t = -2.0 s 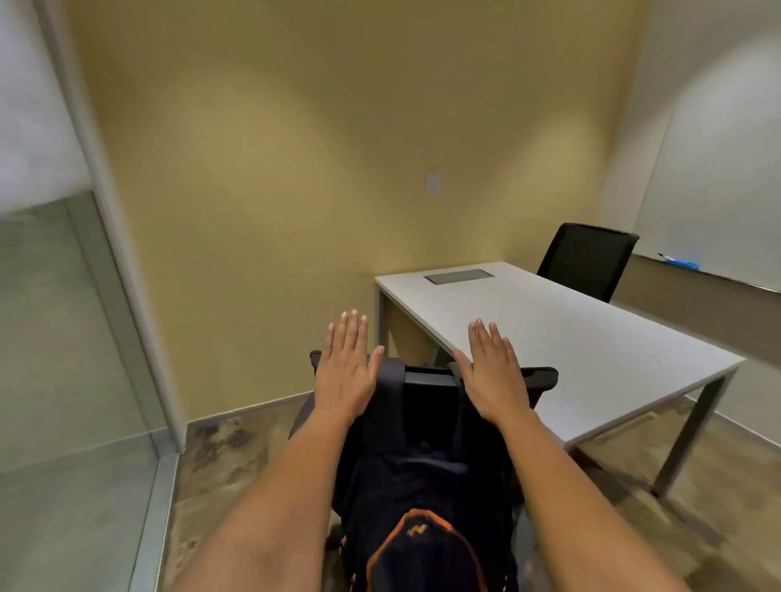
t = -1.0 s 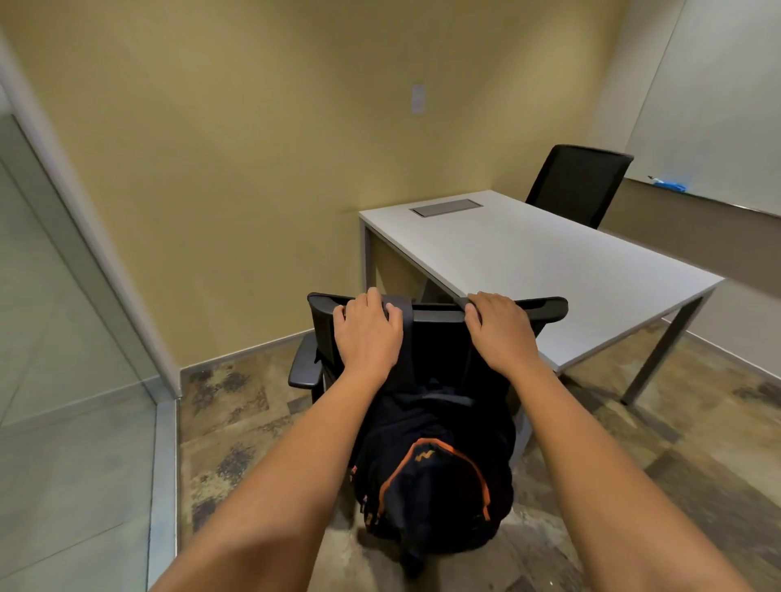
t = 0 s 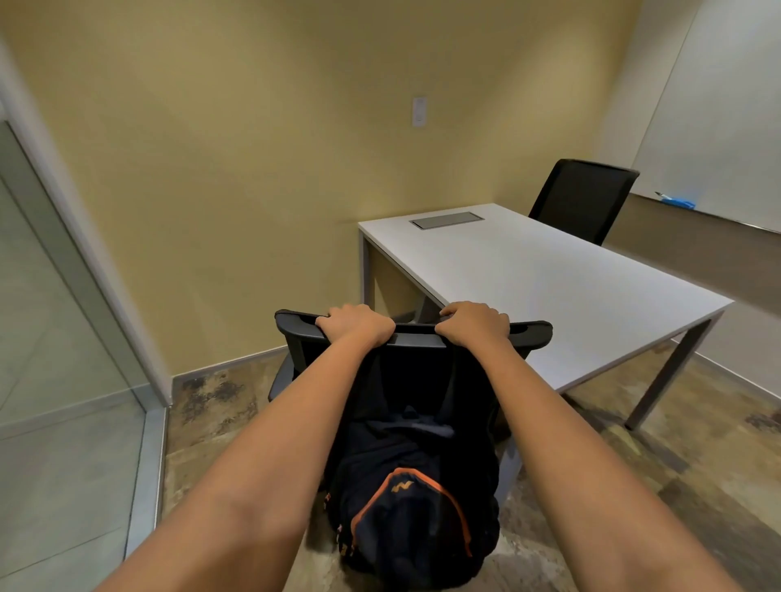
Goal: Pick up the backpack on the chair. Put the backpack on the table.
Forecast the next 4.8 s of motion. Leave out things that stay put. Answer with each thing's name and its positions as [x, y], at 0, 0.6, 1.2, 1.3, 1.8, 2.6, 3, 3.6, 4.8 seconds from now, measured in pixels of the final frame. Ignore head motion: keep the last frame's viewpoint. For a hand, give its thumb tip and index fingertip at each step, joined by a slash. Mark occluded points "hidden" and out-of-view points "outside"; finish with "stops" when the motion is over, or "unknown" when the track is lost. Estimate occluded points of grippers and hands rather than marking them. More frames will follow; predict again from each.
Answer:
black backpack with orange trim: [412, 500] [422, 496] [438, 493] [438, 495] [393, 512] [311, 502] [287, 510] [160, 521] [125, 309]
left hand: [375, 326]/[362, 326] [372, 321]/[364, 326] [372, 324]/[361, 326] [371, 322]/[347, 321] [375, 319]/[336, 336] [271, 295]/[268, 319] [235, 318]/[251, 337] [163, 242]/[176, 268] [89, 210]/[85, 218]
right hand: [442, 324]/[441, 312] [505, 313]/[492, 309] [556, 319]/[543, 309] [562, 322]/[545, 308] [532, 362]/[527, 352] [442, 360]/[445, 356] [368, 356]/[368, 347] [157, 334]/[179, 337] [196, 180]/[210, 185]

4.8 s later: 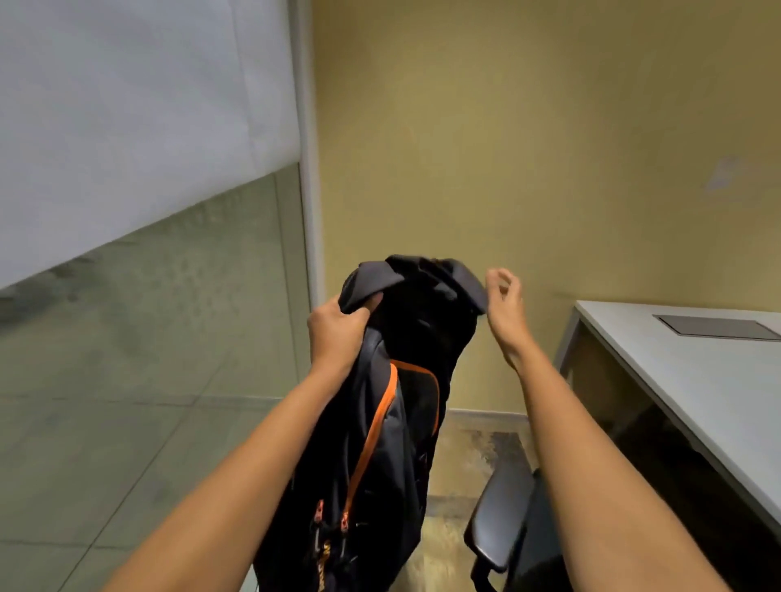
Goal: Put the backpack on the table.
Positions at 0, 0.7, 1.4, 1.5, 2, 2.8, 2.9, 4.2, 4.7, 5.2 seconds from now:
black backpack with orange trim: [372, 433] [407, 312] [499, 267] [513, 263] [567, 243] [631, 234] [637, 234] [659, 246] stops
left hand: [372, 297]/[369, 309] [389, 204]/[383, 212] [474, 218]/[465, 220] [487, 212]/[477, 215] [541, 197]/[532, 199] [611, 192]/[606, 194] [617, 193]/[611, 196] [649, 211]/[631, 197] [639, 221]/[642, 196] [644, 210]/[635, 190]
right hand: [490, 270]/[493, 272] [466, 264]/[472, 269] [559, 216]/[556, 230] [572, 212]/[572, 226] [628, 197]/[632, 207] [699, 195]/[708, 203] [704, 195]/[709, 202] [708, 207]/[713, 212] [698, 215]/[710, 221] [701, 219]/[706, 227]

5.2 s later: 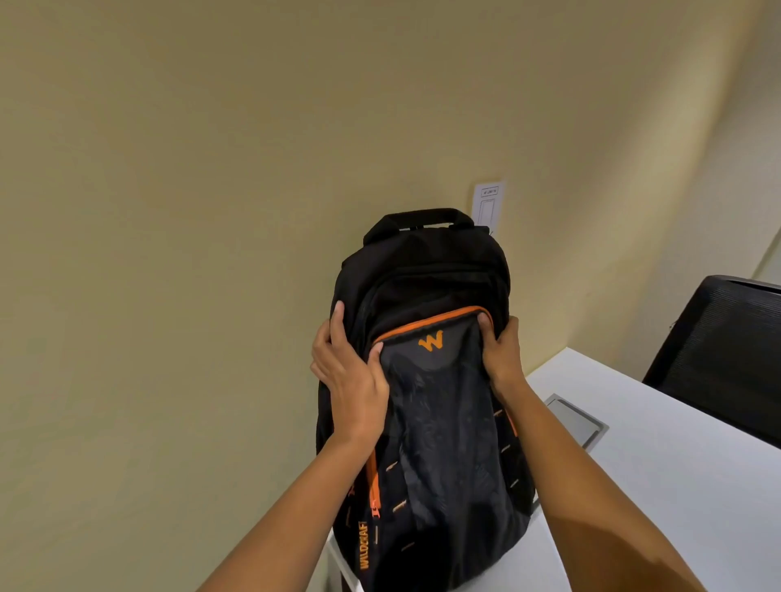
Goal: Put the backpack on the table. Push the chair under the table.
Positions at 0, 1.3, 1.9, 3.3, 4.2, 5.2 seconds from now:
black backpack with orange trim: [430, 400] [419, 417] [431, 412] stops
left hand: [376, 342]/[334, 301] [407, 498]/[400, 442] outside unknown
right hand: [481, 313]/[489, 319] [465, 500]/[507, 458] outside unknown

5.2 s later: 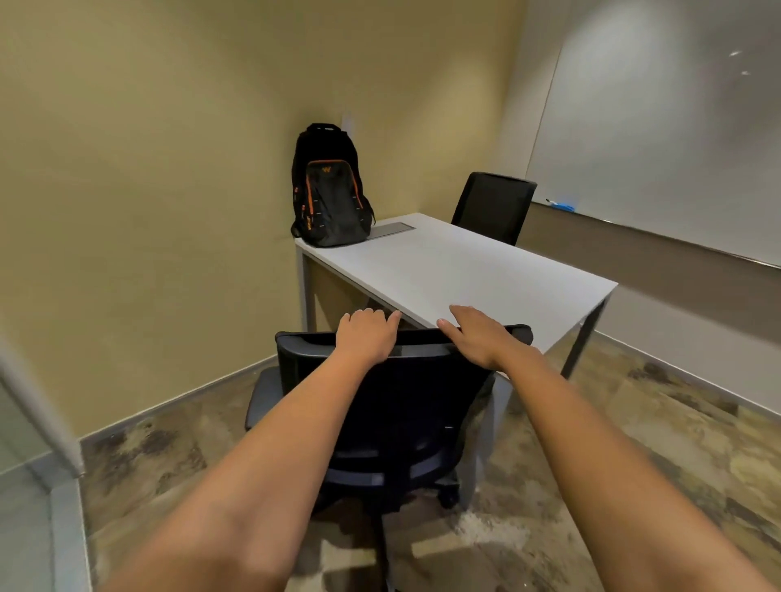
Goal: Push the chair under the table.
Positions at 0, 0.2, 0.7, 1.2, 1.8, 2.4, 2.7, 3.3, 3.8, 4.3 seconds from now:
black office chair: [400, 413] [400, 413] [398, 407] [399, 407] [396, 407] [387, 385] [380, 370] [378, 341] [375, 316] [367, 297]
left hand: [388, 315]/[385, 317] [387, 326]/[385, 331] [379, 332]/[372, 331] [380, 327]/[373, 334] [364, 322]/[369, 335] [356, 300]/[359, 318] [347, 289]/[351, 302] [345, 266]/[346, 280] [351, 245]/[350, 261] [348, 231]/[350, 243]
right hand: [439, 321]/[450, 308] [447, 332]/[455, 324] [420, 332]/[428, 328] [434, 328]/[438, 347] [428, 319]/[433, 344] [417, 302]/[418, 321] [405, 293]/[404, 307] [396, 275]/[394, 288] [392, 257]/[389, 268] [379, 245]/[377, 256]

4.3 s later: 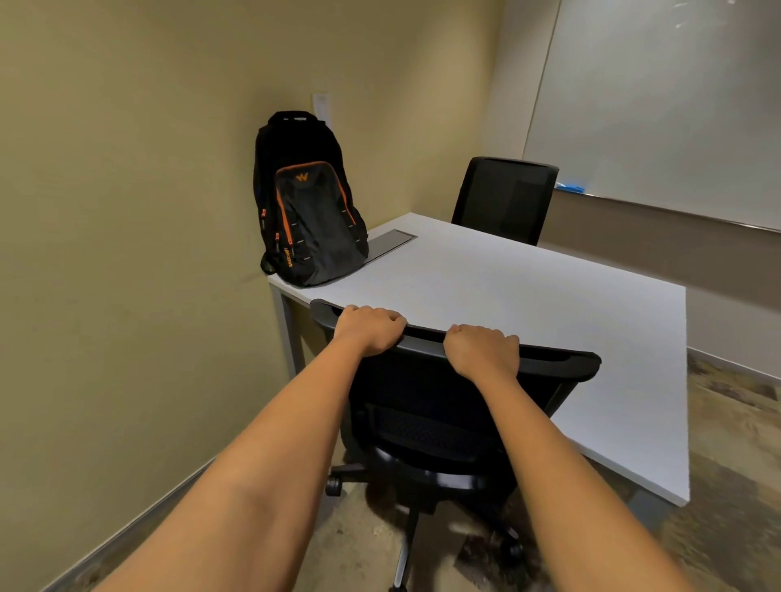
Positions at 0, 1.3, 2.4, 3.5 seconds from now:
black office chair: [436, 409] [373, 336] [360, 326] [346, 322]
left hand: [399, 314]/[398, 326] [363, 264]/[370, 277] [357, 258]/[369, 269] [332, 276]/[344, 257]
right hand: [468, 338]/[463, 356] [399, 270]/[404, 300] [395, 271]/[389, 292] [369, 289]/[390, 276]

